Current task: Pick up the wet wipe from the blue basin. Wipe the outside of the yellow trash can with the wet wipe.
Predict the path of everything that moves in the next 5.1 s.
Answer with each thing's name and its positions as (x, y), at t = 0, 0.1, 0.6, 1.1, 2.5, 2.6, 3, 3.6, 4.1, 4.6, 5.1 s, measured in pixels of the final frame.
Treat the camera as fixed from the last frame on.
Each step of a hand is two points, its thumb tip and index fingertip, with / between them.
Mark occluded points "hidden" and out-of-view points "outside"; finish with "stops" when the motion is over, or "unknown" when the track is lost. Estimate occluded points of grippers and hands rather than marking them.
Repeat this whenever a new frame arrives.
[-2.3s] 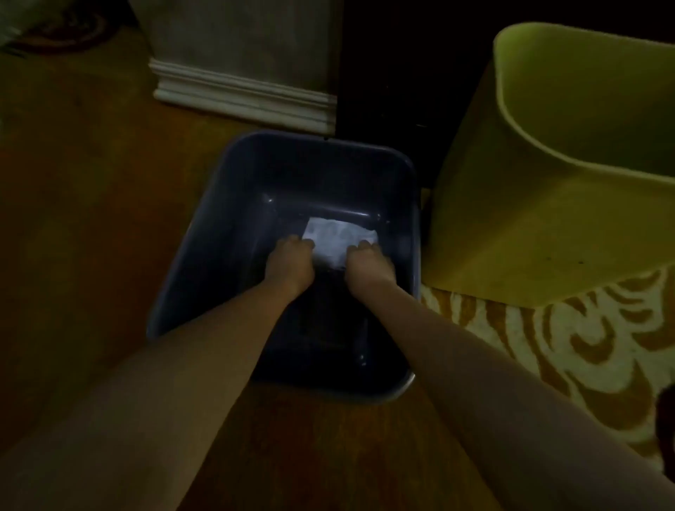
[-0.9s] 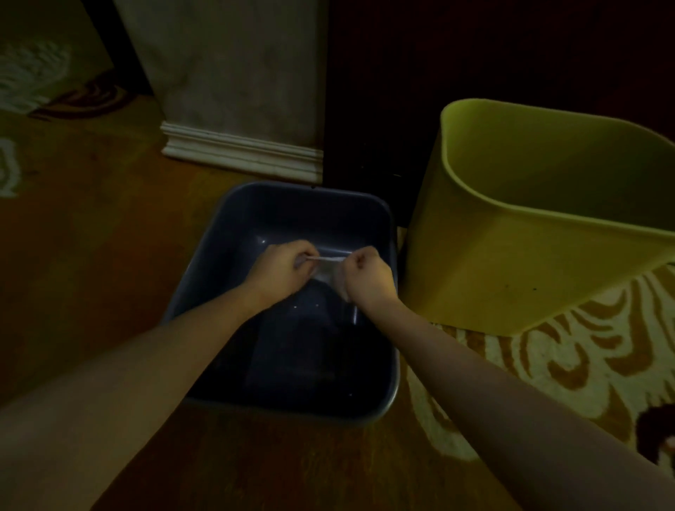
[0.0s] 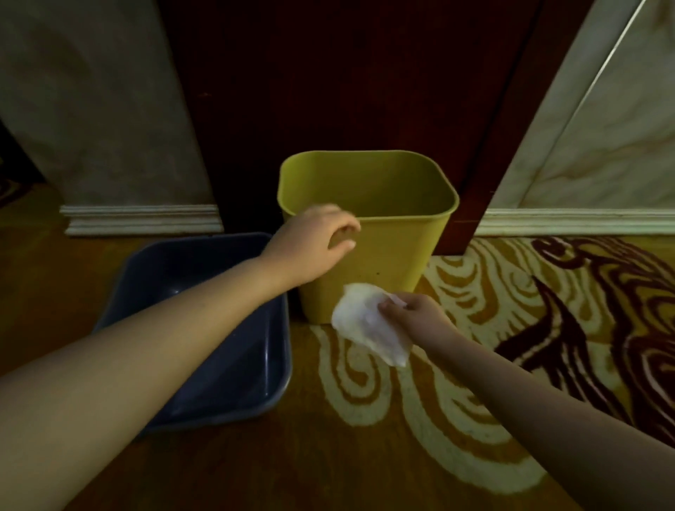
white wet wipe: (367, 321) (389, 324) (432, 297) (427, 238) (443, 290) (471, 313) (502, 362) (480, 341) (427, 305) (527, 380) (515, 387)
yellow trash can: (366, 234) (366, 234) (359, 249) (370, 302) (372, 305) (369, 304) (376, 305) stops
left hand: (354, 238)/(358, 224) (373, 216)/(379, 187) (385, 202)/(366, 217) (378, 206)/(365, 206) (359, 220)/(357, 232) (360, 220)/(357, 232) (378, 232)/(370, 231) (381, 232)/(367, 227) (382, 229)/(367, 225) (384, 228)/(368, 221) (391, 224)/(378, 220)
right hand: (378, 295)/(371, 309) (398, 292)/(388, 306) (448, 272)/(431, 291) (393, 258)/(403, 231) (417, 322)/(425, 294) (442, 343)/(451, 318) (504, 360)/(492, 354) (460, 355)/(467, 334) (407, 339)/(413, 307) (513, 394)/(509, 380) (509, 390)/(495, 396)

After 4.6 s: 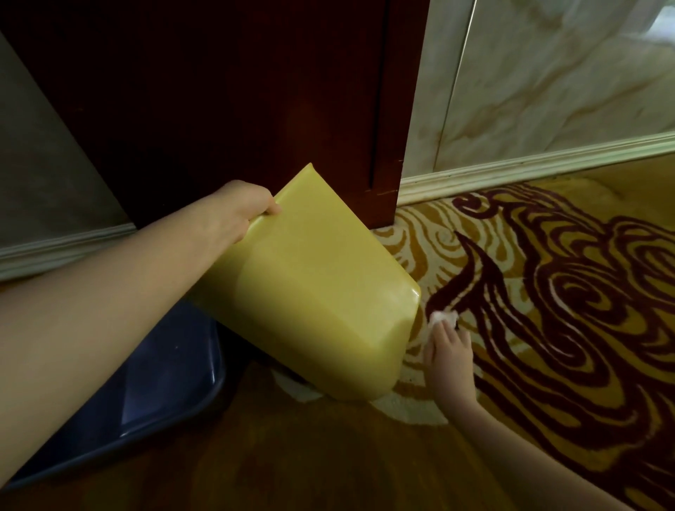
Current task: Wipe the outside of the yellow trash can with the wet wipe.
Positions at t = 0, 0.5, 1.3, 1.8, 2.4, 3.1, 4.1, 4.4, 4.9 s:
white wet wipe: (440, 320) (436, 330) (432, 211) (364, 231) (425, 238) (404, 244) (419, 293) (376, 240) (389, 241)
yellow trash can: (309, 284) (308, 283) (345, 255) (316, 266) (329, 246) (318, 248) (311, 247) (310, 245) (327, 254)
left hand: (281, 210)/(270, 206) (287, 206)/(280, 204) (298, 205)/(309, 196) (336, 152)/(314, 164) (289, 170)/(299, 187) (273, 180)/(280, 195) (271, 166)/(282, 179) (267, 169)/(277, 180) (255, 227)/(269, 229)
right hand: (429, 336)/(427, 325) (432, 333)/(421, 342) (435, 220)/(424, 234) (353, 260)/(351, 246) (414, 256)/(409, 249) (386, 262)/(394, 239) (414, 313)/(417, 299) (380, 249)/(382, 230) (381, 248)/(387, 232)

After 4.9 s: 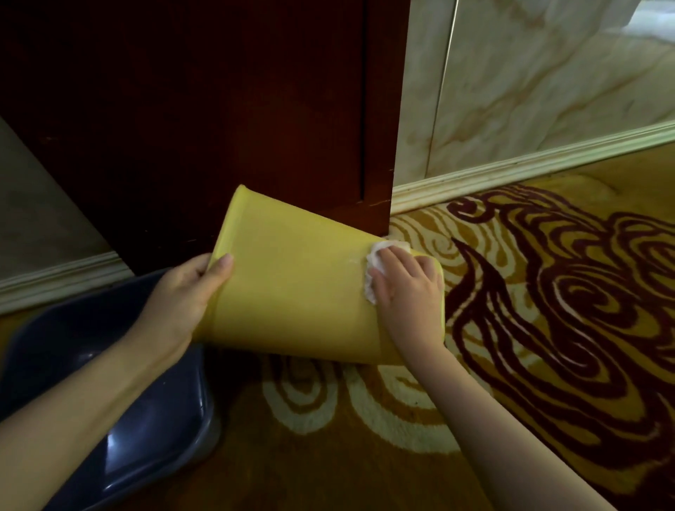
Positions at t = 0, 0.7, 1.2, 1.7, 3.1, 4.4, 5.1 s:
white wet wipe: (382, 260) (426, 282) (304, 266) (413, 330) (373, 254) (317, 335) (446, 307)
yellow trash can: (314, 282) (310, 300) (319, 299) (311, 307) (299, 311) (310, 311) (341, 301)
left hand: (232, 259)/(250, 259) (253, 177)/(260, 209) (252, 255)/(257, 294) (254, 238)/(259, 265) (233, 254)/(237, 279) (233, 245)/(243, 262) (278, 242)/(274, 271)
right hand: (375, 270)/(380, 250) (432, 280)/(435, 259) (310, 268)/(308, 243) (415, 336)/(416, 318) (376, 264)/(368, 256) (312, 378)/(305, 331) (446, 317)/(439, 299)

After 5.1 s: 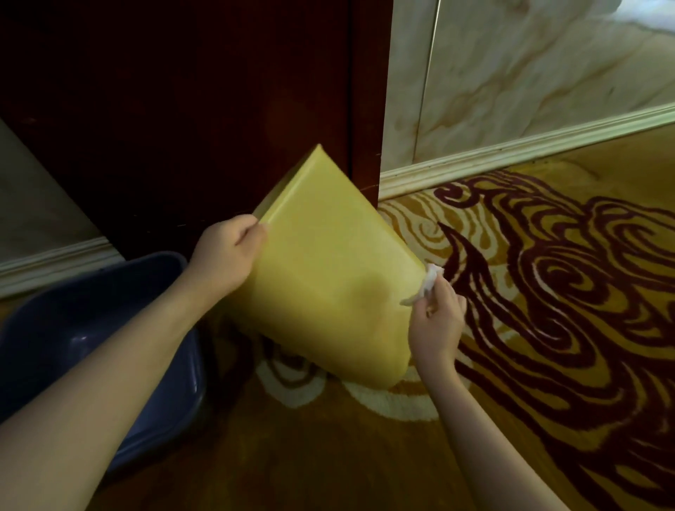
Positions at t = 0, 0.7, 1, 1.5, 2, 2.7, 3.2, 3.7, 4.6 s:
white wet wipe: (427, 283) (387, 265) (365, 285) (398, 256) (356, 245) (419, 258) (312, 223) (416, 282) (344, 323)
yellow trash can: (327, 276) (300, 307) (293, 311) (292, 258) (298, 257) (308, 259) (337, 258) (296, 262) (284, 277)
left hand: (266, 220)/(263, 248) (244, 244)/(270, 217) (284, 167)/(284, 191) (225, 200)/(249, 214) (222, 207)/(243, 217) (240, 239)/(260, 231) (281, 205)/(300, 225) (257, 179)/(269, 198) (327, 275)/(311, 281)
right hand: (427, 292)/(421, 275) (392, 272)/(388, 253) (371, 293)/(367, 264) (402, 268)/(404, 243) (365, 256)/(362, 228) (427, 269)/(422, 247) (318, 235)/(311, 203) (420, 287)/(422, 266) (342, 321)/(352, 309)

